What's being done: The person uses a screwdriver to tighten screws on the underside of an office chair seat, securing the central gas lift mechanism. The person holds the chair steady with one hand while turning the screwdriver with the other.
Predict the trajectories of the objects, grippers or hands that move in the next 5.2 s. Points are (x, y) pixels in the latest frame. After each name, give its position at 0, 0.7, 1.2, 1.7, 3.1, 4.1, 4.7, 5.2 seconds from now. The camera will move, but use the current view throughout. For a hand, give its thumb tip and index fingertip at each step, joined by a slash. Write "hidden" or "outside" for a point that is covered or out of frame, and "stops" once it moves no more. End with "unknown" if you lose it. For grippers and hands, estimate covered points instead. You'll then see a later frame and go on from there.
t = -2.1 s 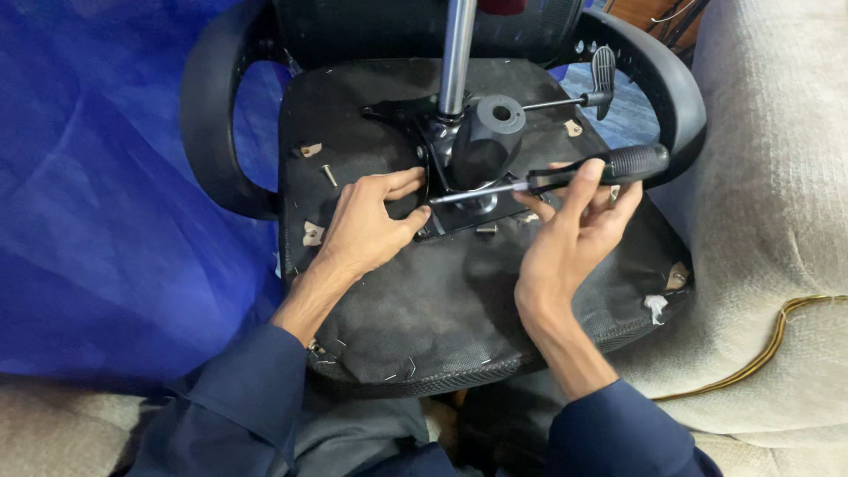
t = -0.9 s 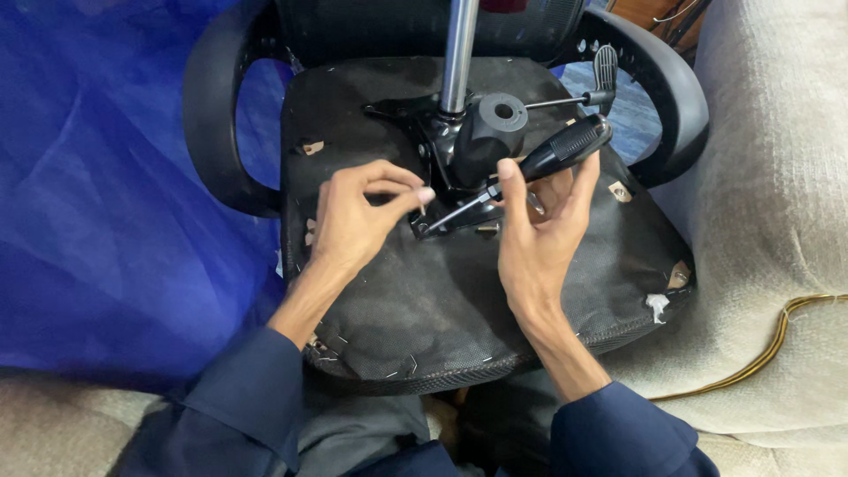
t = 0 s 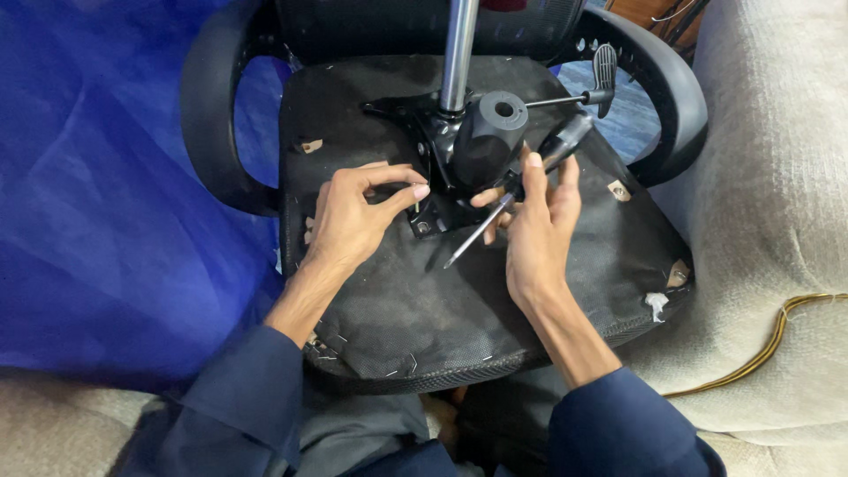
black-handled screwdriver: (525, 183) (513, 183) (515, 186) (547, 173) (465, 127) (460, 124) (448, 122) (460, 130)
small metal screw: (416, 204) (417, 213) (423, 226) stops
left hand: (426, 191)/(423, 179) (422, 198)/(418, 191) (431, 219)/(423, 198) (426, 223)/(426, 208) (427, 208)/(428, 193) (428, 203)/(433, 185) (431, 192)/(436, 182) (435, 198)/(432, 183)
right hand: (533, 157)/(531, 146) (526, 161)/(521, 157) (526, 165)/(540, 150) (544, 169)/(594, 131) (466, 151)/(500, 99) (450, 158)/(463, 113) (460, 152)/(470, 106) (426, 167)/(455, 124)

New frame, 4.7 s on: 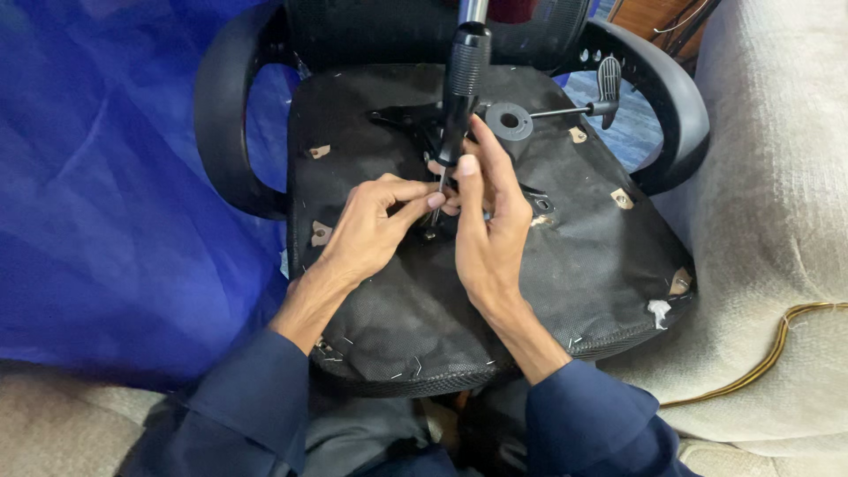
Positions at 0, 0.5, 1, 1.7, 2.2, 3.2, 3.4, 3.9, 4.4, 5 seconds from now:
black-handled screwdriver: (454, 130) (466, 139) (476, 143) (494, 146) (488, 144) (477, 140) (460, 132) (469, 136) (480, 142) (462, 137)
left hand: (437, 198)/(441, 189) (441, 203)/(438, 189) (450, 209)/(443, 179) (455, 216)/(462, 205) (451, 198)/(460, 189) (452, 199)/(451, 200) (448, 187)/(461, 187) (451, 193)/(457, 195) (456, 202)/(456, 192) (450, 195)/(454, 188)
right hand: (466, 160)/(476, 116) (432, 173)/(462, 132) (447, 170)/(486, 136) (465, 166)/(492, 149) (485, 163)/(507, 118) (451, 153)/(466, 135) (456, 137)/(461, 91) (452, 140)/(462, 110) (439, 150)/(472, 140) (450, 165)/(472, 158)

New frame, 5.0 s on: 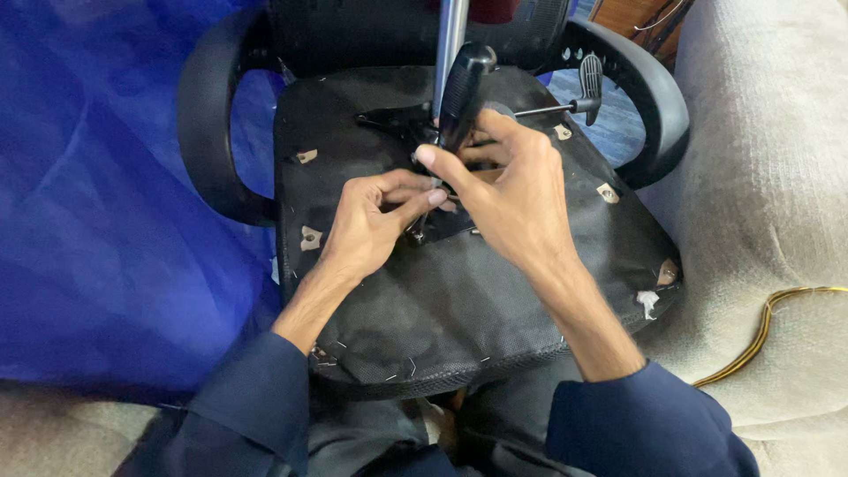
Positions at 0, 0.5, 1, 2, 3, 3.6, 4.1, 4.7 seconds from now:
right hand: (440, 165)/(461, 157) (436, 164)/(459, 141) (439, 158)/(460, 128) (440, 176)/(461, 137) (436, 164)/(458, 141) (442, 153)/(466, 130) (432, 145)/(465, 118) (434, 140)/(461, 83)

